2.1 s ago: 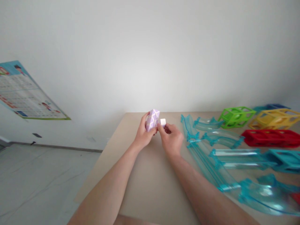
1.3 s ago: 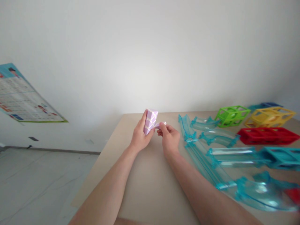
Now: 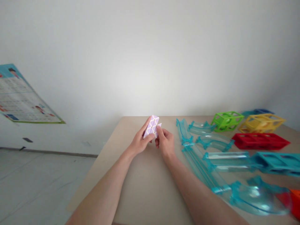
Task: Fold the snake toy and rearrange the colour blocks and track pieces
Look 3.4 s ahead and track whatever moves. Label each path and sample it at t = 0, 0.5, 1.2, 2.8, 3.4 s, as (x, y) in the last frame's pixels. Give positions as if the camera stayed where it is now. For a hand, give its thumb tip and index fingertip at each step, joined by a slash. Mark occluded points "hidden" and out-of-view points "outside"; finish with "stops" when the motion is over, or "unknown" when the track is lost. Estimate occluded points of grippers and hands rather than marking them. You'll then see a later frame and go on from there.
purple and white snake toy: (152, 127) (154, 130) (149, 131) hidden (172, 147)
left hand: (154, 134)/(150, 118) (153, 135)/(153, 128) (143, 123)/(144, 135) unknown
right hand: (158, 126)/(157, 137) (163, 127)/(158, 139) (155, 132)/(158, 129) (130, 168)/(121, 153) (132, 166)/(122, 152)

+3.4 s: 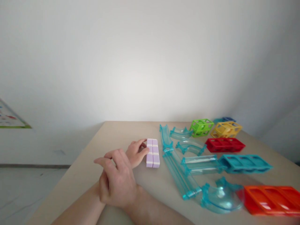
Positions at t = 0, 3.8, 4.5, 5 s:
purple and white snake toy: (153, 153) (156, 166) (160, 165) (153, 155)
clear teal straight track: (180, 173) (180, 173) (180, 173) (165, 162)
clear teal straight track: (202, 164) (202, 164) (202, 164) (179, 154)
clear teal curved track: (191, 146) (191, 146) (191, 146) (184, 142)
clear teal funnel track: (222, 198) (222, 198) (215, 187) (184, 168)
left hand: (148, 148)/(149, 143) (161, 187)/(164, 157) (166, 183)/(167, 157) (161, 172)/(161, 149)
right hand: (105, 178)/(95, 162) (215, 217)/(208, 188) (203, 200)/(198, 170) (173, 180)/(173, 151)

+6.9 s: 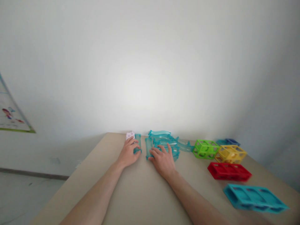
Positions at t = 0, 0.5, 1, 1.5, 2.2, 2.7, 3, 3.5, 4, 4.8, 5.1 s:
purple and white snake toy: (130, 136) (136, 138) stops
clear teal straight track: (137, 143) (145, 146) (145, 144) (145, 146) (145, 146) (147, 141) (146, 141) (144, 144) (144, 143) (140, 144) (141, 144)
clear teal funnel track: (172, 151) (172, 149) (176, 159) (174, 155) (179, 154) (180, 155) (179, 154) (179, 154) (179, 154) (176, 154) (180, 154)
left hand: (138, 151)/(141, 150) (150, 167)/(153, 155) (149, 158)/(149, 143) (149, 156)/(150, 152) (143, 151)/(144, 148) (147, 150)/(148, 145) (146, 153)/(151, 141) (141, 153)/(147, 145) (145, 150)/(145, 146) (145, 152)/(142, 151) (145, 152)/(142, 150)
right hand: (150, 157)/(149, 153) (161, 157)/(160, 146) (163, 156)/(156, 151) (157, 152)/(158, 144) (161, 149)/(164, 146) (159, 150)/(160, 146) (150, 154)/(149, 146) (156, 150)/(156, 151) (158, 149)/(157, 144) (158, 152)/(156, 145) (160, 150)/(165, 141)

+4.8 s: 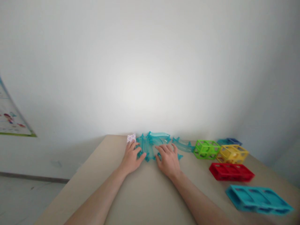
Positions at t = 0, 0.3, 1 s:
clear teal funnel track: (175, 155) (179, 155) (187, 157)
right hand: (158, 153)/(156, 146) (160, 151)/(165, 142) (167, 150)/(168, 145)

